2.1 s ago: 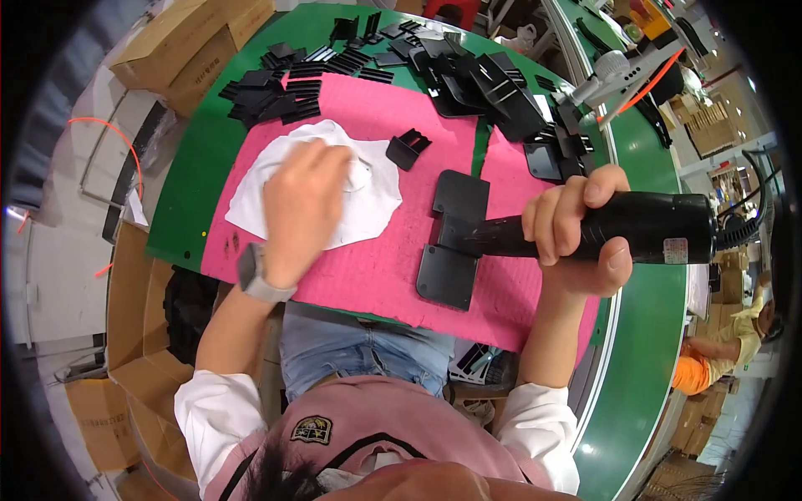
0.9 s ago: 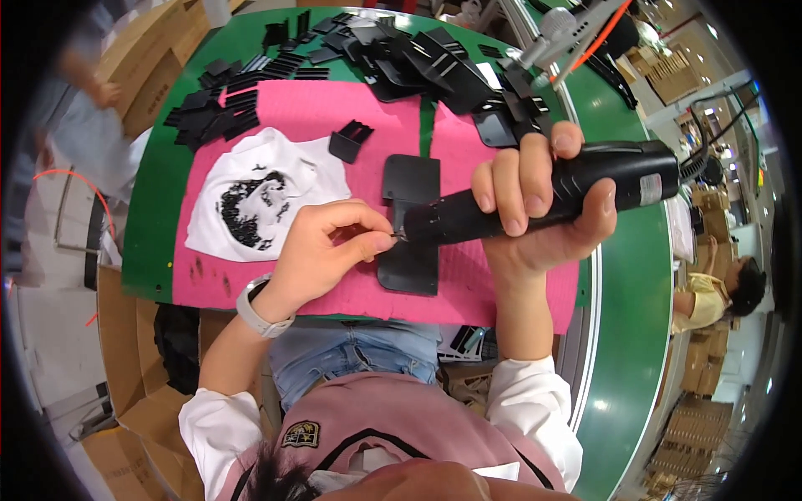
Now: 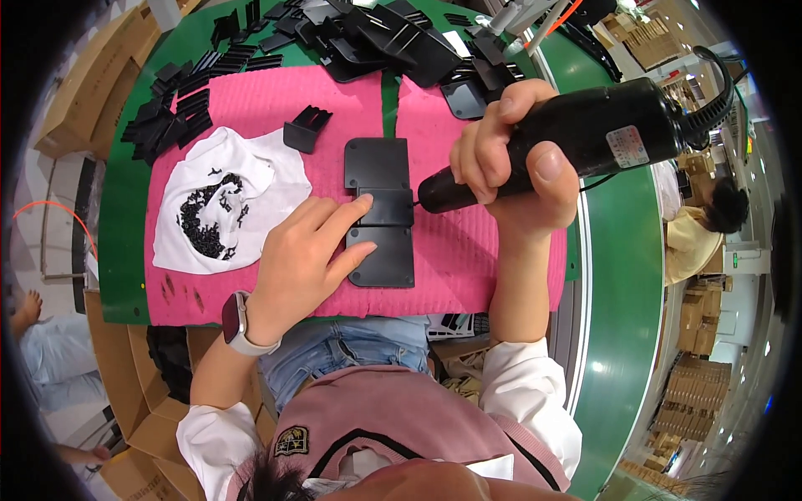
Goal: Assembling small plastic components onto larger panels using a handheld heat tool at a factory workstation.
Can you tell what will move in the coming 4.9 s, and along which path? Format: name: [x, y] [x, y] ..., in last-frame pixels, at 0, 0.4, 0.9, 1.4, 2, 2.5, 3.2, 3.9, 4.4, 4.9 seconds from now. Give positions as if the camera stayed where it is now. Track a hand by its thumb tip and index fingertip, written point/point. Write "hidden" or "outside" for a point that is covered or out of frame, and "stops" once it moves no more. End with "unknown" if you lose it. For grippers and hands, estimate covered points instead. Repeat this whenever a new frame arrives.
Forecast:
black electric screwdriver: [558, 144] [539, 140] [520, 173] [552, 188] stops
black notched plastic panel: [380, 210] [381, 211] [382, 212] [371, 199] [352, 181] [339, 143] [346, 148] [149, 365] [170, 373] hidden
left hand: [364, 247]/[365, 203] [364, 247]/[366, 202] [369, 243]/[370, 202] [350, 211]/[338, 189] [307, 198]/[239, 154] [306, 179]/[309, 168] [315, 89]/[337, 106] [115, 370]/[122, 347] [162, 371]/[162, 364] outside
right hand: [546, 155]/[501, 102] [478, 155]/[466, 127] [417, 199]/[440, 155] [544, 180]/[576, 144] [370, 189]/[368, 144] [344, 141]/[348, 115] [460, 86]/[401, 136] [385, 144]/[389, 153] [377, 134]/[385, 154] [378, 127]/[380, 129]

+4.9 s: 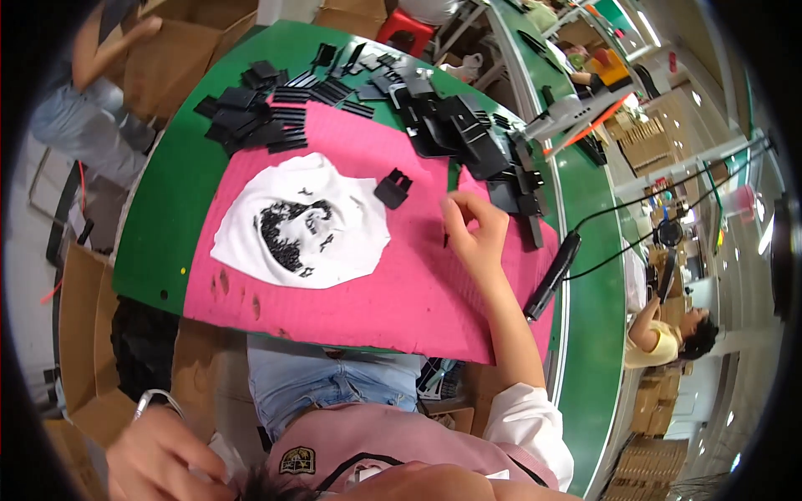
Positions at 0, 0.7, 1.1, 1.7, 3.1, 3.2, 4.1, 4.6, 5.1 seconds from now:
black notched plastic panel: [470, 135] [468, 111] [413, 135] [286, 119] [356, 185] [353, 185] [395, 215] [416, 270] [417, 267]
small black cover plate: hidden hidden hidden [351, 104] [364, 176] [362, 176] [399, 208] [424, 267] [427, 265]
left hand: outside [187, 462]/[195, 438] [438, 148]/[429, 138] [264, 94]/[277, 91] [363, 163]/[370, 161] [362, 163]/[370, 161] [335, 149]/[343, 146] [290, 218]/[292, 204] [286, 190]/[282, 185]
right hand: [446, 203]/[446, 205] [476, 137]/[485, 136] [436, 183]/[449, 149] [357, 115]/[357, 101] [388, 194]/[376, 160] [384, 197]/[374, 162] [413, 246]/[418, 214] [429, 292]/[432, 272] [555, 255]/[575, 254]

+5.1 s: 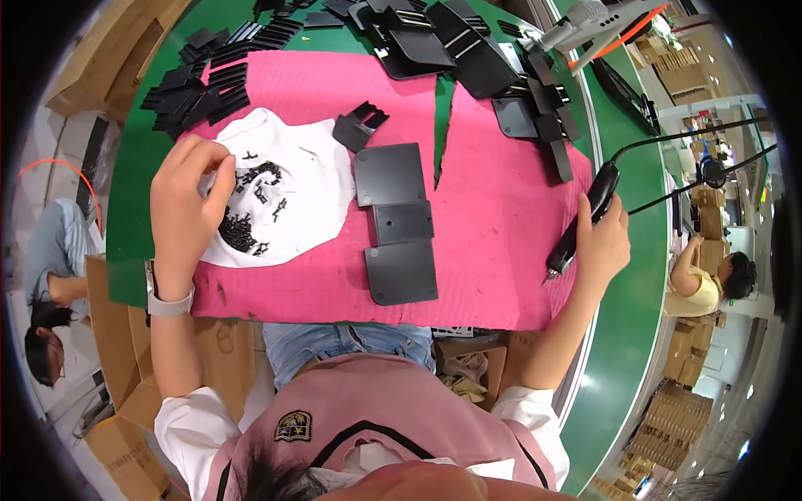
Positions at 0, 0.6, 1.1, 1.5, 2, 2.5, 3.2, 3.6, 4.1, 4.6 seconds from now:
black electric screwdriver: [584, 219] [618, 200] [638, 187] [594, 160] [601, 179] [598, 191] [586, 204] [580, 205] [563, 205] [537, 224]
left hand: [229, 162]/[223, 159] [252, 152]/[245, 153] [375, 180]/[382, 191] [379, 198]/[375, 199] [371, 207]/[367, 202] [386, 241]/[383, 237] [388, 235]/[382, 235] [387, 237]/[390, 230] [380, 235]/[374, 207] [379, 215]/[366, 197]
right hand: [590, 195]/[615, 194] [649, 204]/[614, 139] [739, 233]/[682, 69] [703, 168]/[644, 67] [646, 161]/[603, 95] [538, 216]/[525, 141] [481, 228]/[494, 157] [676, 198]/[641, 128] [663, 194]/[616, 122] [456, 259]/[447, 154]

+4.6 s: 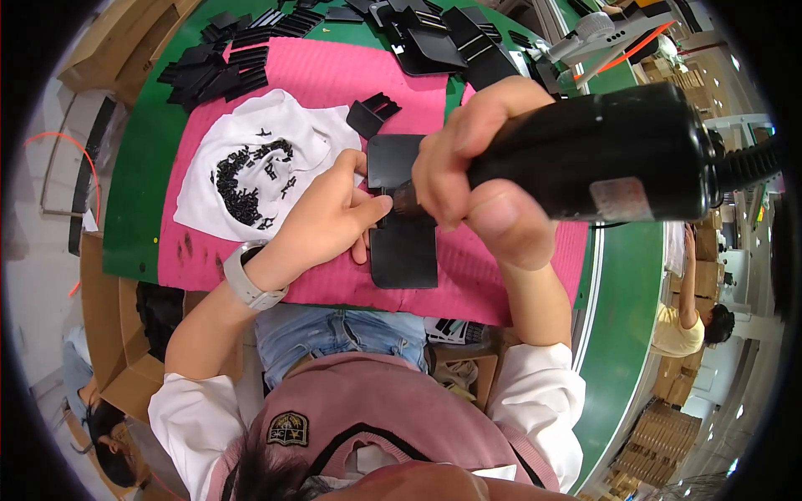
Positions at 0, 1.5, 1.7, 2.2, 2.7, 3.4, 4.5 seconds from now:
black electric screwdriver: [558, 160] hidden hidden [581, 214] stops
black notched plastic panel: [402, 212] [353, 242] [418, 224] [262, 266] hidden hidden hidden
black notched plastic panel: [424, 30] [424, 30] [424, 30] [424, 30] [424, 30] [359, 12] [246, 85]
left hand: [386, 200]/[374, 183] [425, 284]/[426, 254] [294, 285]/[223, 240] [206, 256]/[236, 246] [149, 349]/[159, 351] [243, 91]/[273, 71] [237, 85]/[245, 64]
right hand: [479, 206]/[470, 120] [452, 231]/[445, 168] [416, 226]/[420, 167] [276, 232]/[311, 255] [355, 152]/[350, 127] [401, 74]/[398, 26] [332, 18]/outside

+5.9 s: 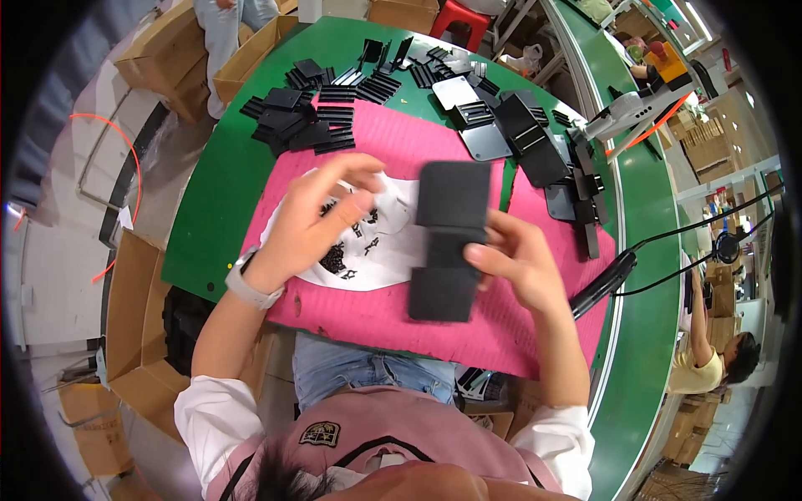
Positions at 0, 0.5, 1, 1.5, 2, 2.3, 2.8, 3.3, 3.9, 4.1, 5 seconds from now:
black electric screwdriver: [603, 284] [603, 284] [594, 287] [656, 266] [665, 279] [653, 267] [629, 246] [642, 255] [636, 244] stops
black notched plastic panel: [449, 240] [491, 271] [497, 275] [497, 275] [497, 275] [497, 275] [497, 275] [497, 275] [498, 273] stops
small black cover plate: [455, 247] [500, 271] [510, 279] [510, 279] [510, 279] [510, 279] [510, 279] [510, 279] [511, 273] [509, 274] [503, 269]
left hand: [374, 202]/[382, 172] [334, 218]/[333, 210] [335, 192]/[328, 189] [423, 204]/[425, 214] [485, 247]/[478, 257] [479, 252]/[474, 257] [481, 264]/[476, 264] [468, 288]/[465, 284] [487, 284]/[485, 281] [487, 283]/[483, 282] [486, 274]/[478, 274]
right hand: [472, 249]/[462, 221] [513, 271]/[519, 262] [596, 269]/[611, 275] [665, 268]/[659, 211] [714, 306]/[693, 225] [703, 289]/[675, 212] [677, 216]/[641, 181] [649, 255]/[619, 208] [606, 240]/[591, 215] [606, 244]/[591, 219] [603, 257]/[590, 217]

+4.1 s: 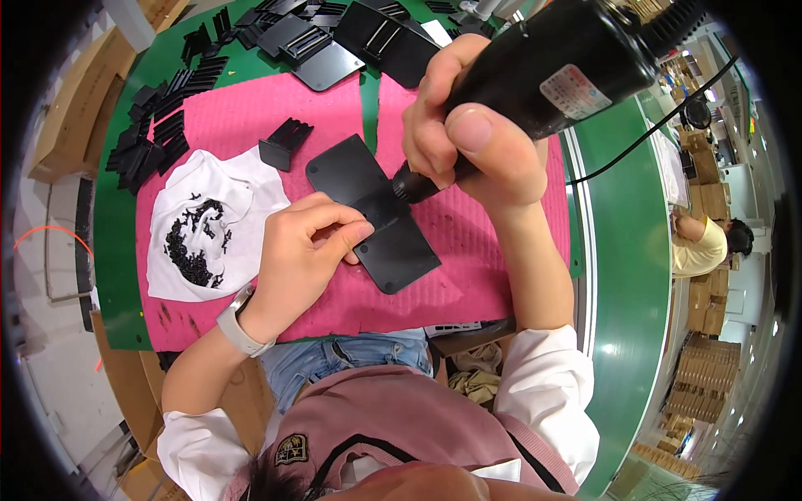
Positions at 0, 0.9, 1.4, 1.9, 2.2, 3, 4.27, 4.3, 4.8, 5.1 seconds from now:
black electric screwdriver: [520, 100] [517, 104] [533, 174] [505, 191] [507, 172] [527, 147] [474, 163] [497, 157] [502, 140] [502, 140]
black notched plastic panel: [375, 213] [370, 208] [363, 215] [363, 215] [363, 215] [363, 215] [373, 212] [371, 210] [381, 208] [378, 239]
left hand: [365, 228]/[362, 227] [359, 218]/[352, 221] [338, 218]/[346, 213] [326, 203]/[337, 207] [331, 211]/[340, 208] [324, 188]/[317, 172] [357, 198]/[335, 177] [358, 201]/[333, 177] [362, 247]/[335, 171] [350, 240]/[339, 172]
right hand: [448, 115]/[429, 89] [438, 140]/[419, 86] [665, 178]/[586, 103] [663, 221]/[581, 103] [652, 169]/[556, 80] [608, 146]/[489, 66] [405, 224]/[383, 124] [465, 203]/[418, 99] [471, 173]/[492, 92] [416, 231]/[382, 175]

